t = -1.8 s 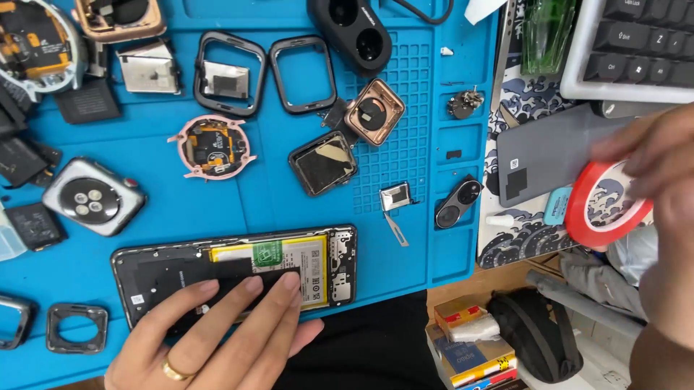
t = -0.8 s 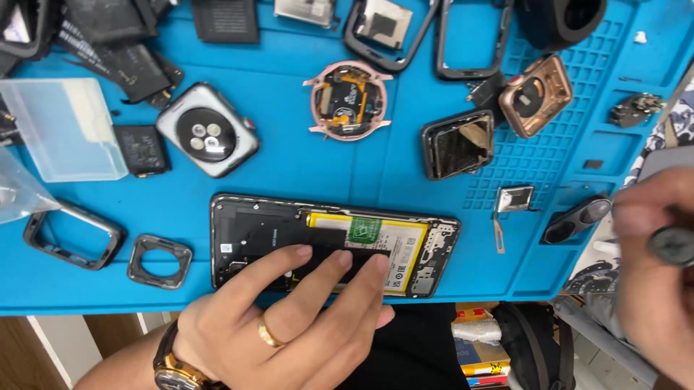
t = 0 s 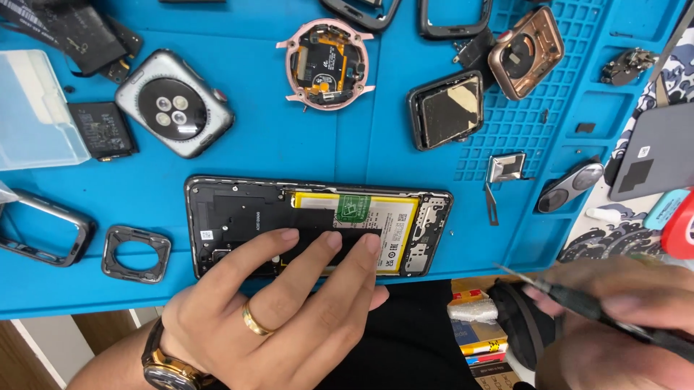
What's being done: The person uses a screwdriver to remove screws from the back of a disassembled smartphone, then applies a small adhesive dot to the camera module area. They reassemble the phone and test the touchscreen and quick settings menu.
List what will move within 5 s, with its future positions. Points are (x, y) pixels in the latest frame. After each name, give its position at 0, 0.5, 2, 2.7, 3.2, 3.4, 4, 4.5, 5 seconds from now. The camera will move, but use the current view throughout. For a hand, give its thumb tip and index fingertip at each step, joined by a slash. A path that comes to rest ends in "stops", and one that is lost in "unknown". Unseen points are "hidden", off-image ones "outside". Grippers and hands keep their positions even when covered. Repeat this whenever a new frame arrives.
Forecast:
black precision screwdriver: (602, 312) (584, 294) (529, 319) (541, 301) (564, 287) (537, 305) (573, 245) (600, 191) (495, 296)
small silver watch battery: (505, 167) (505, 167) (505, 167) (505, 167) (505, 167) (505, 167) (505, 167) (540, 147) (526, 87)
left hand: (394, 305)/(368, 281) (397, 306)/(366, 282) (384, 300)/(367, 259) (379, 338)/(352, 279) (383, 341)/(352, 289) (379, 347)/(354, 292) (399, 344)/(374, 301) outside/(395, 365) outside
right hand: (647, 348)/(613, 298) (602, 325)/(558, 266) (532, 358)/(530, 303) (528, 352)/(555, 308) (589, 311)/(591, 299) (542, 343)/(586, 326) (558, 201)/(568, 174) (582, 162)/(568, 169) (580, 250)/(564, 206)

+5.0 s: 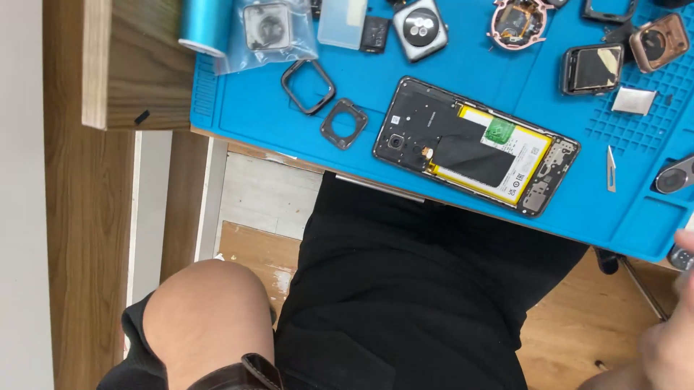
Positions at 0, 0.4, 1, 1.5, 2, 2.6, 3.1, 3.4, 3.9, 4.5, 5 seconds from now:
black precision screwdriver: (590, 259) (521, 314) (430, 263) hidden hidden (425, 224) (421, 236) (421, 236) (421, 236) (612, 203) (505, 97)
left hand: outside/(288, 372) (324, 335)/(327, 306) (443, 180)/(448, 171) (434, 184)/(430, 170) (445, 202)/(450, 164) (380, 193)/(386, 161) (369, 191)/(373, 125) (363, 186)/(373, 123) (358, 165)/(375, 123) (410, 175)/(396, 84) (386, 167)/(390, 81)
right hand: (681, 264)/(665, 234) (512, 296)/(491, 282) (431, 266)/(422, 270) (432, 245)/(433, 249) (427, 239)/(416, 234) (421, 227)/(410, 212) (421, 242)/(415, 239) (419, 240)/(419, 241) (416, 238)/(417, 236) (625, 191)/(599, 202) (510, 100)/(522, 92)

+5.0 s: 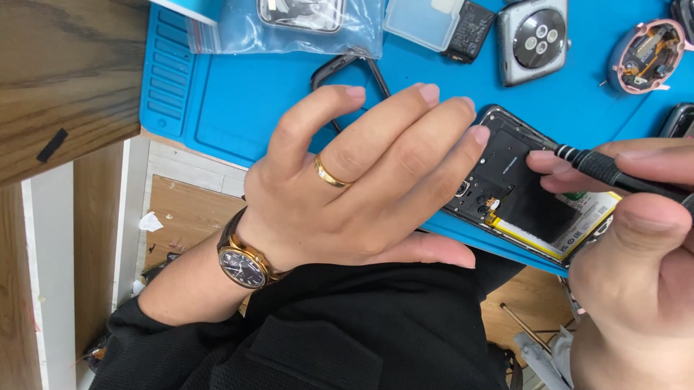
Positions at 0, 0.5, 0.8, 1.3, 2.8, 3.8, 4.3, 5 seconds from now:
black precision screwdriver: (618, 175) (643, 177) (679, 130) outside (605, 149) (579, 204) (563, 209) (539, 223)
left hand: (478, 282)/(474, 126) (469, 295)/(463, 144) (481, 290)/(433, 139) (483, 270)/(433, 141) (468, 278)/(457, 152) (471, 281)/(447, 148) (464, 275)/(455, 155) (433, 222)/(442, 161)
right hand: (659, 208)/(624, 160) (608, 167)/(627, 135) (693, 180)/(685, 167) (681, 171)/(666, 163) (605, 201)/(603, 160) (610, 308)/(581, 213) (558, 284)/(566, 192) (562, 294)/(542, 224)

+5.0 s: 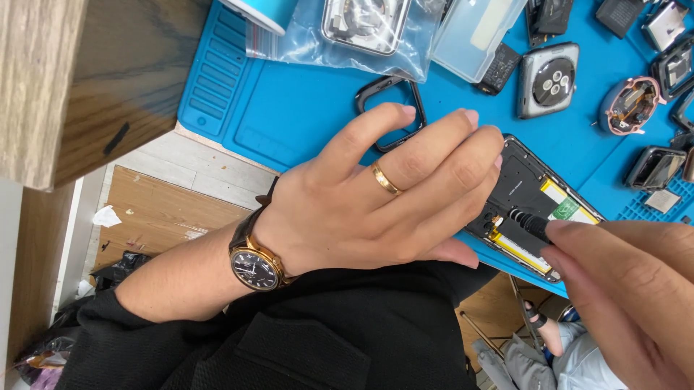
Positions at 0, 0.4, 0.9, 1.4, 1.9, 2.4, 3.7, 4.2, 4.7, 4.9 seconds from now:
black precision screwdriver: (536, 225) (524, 228) (513, 248) outside hidden hidden (680, 250) hidden hidden hidden
left hand: (487, 211)/(484, 157) (487, 211)/(484, 158) (502, 264)/(501, 161) (491, 308)/(504, 172) (531, 354)/(579, 249) unknown
right hand: (564, 287)/(547, 225) (542, 319)/(529, 225) (494, 288)/(539, 251) outside outside outside (623, 389)/(629, 359) unknown

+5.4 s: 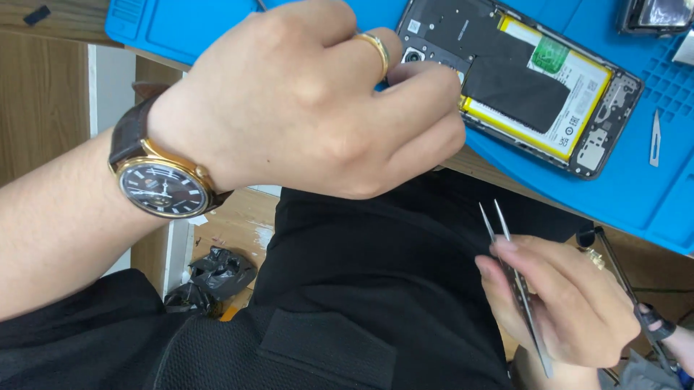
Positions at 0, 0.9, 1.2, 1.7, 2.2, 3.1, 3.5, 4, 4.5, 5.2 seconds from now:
metal tweezers: (518, 287) (487, 287) (512, 301) (612, 302) (608, 305) (518, 251) (501, 250) (500, 249) (502, 242) (469, 140)
holographic sticker sheet: hidden (536, 207) (528, 208) (494, 215) (482, 215) (452, 213) (449, 217) (447, 216) (445, 206) (449, 213)
small holographic adhesive dot: hidden hidden hidden hidden hidden hidden hidden (447, 183) (461, 206) (456, 82)
left hand: (460, 101)/(385, 119) (475, 152)/(519, 154) (492, 169)/(533, 137) (477, 205)/(504, 176) (466, 232)/(478, 212) (415, 216)/(424, 201) (415, 218)/(427, 200) (413, 215)/(424, 201) (400, 242)/(421, 210) (416, 166)/(437, 49)
right hand: (474, 267)/(499, 243) (467, 250)/(498, 189) (484, 270)/(473, 226) (533, 280)/(562, 257) (541, 284)/(550, 266) (492, 269)/(483, 237) (480, 244)/(476, 242) (489, 260)/(472, 240) (530, 348)/(497, 266) (490, 190)/(481, 151)

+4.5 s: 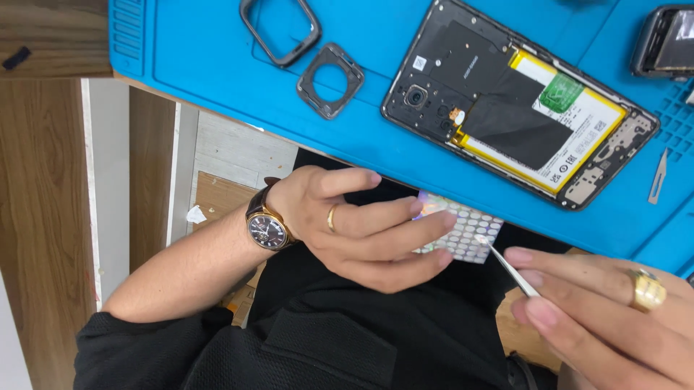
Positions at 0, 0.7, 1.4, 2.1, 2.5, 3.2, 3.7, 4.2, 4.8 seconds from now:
black smartphone with back cover removed: (518, 106) (518, 106) (518, 106) (518, 106) (521, 107) (608, 141) (604, 162) (525, 166) (567, 168)
metal tweezers: (537, 298) (506, 191) outside outside outside outside outside outside hidden
small holographic adhesive dot: (483, 239) (483, 111) (509, 109) (509, 109) (509, 109) (509, 109) (509, 109) hidden hidden
left hand: (419, 275)/(442, 244) (450, 221)/(467, 81) (431, 275)/(444, 155) (378, 219)/(389, 174) (439, 203)/(438, 100) (567, 312)/(592, 107) (638, 267)/(618, 143) (458, 176)/outside (507, 142)/outside
right hand: (550, 386)/(519, 302) (514, 223)/(505, 183) (690, 345)/outside unknown

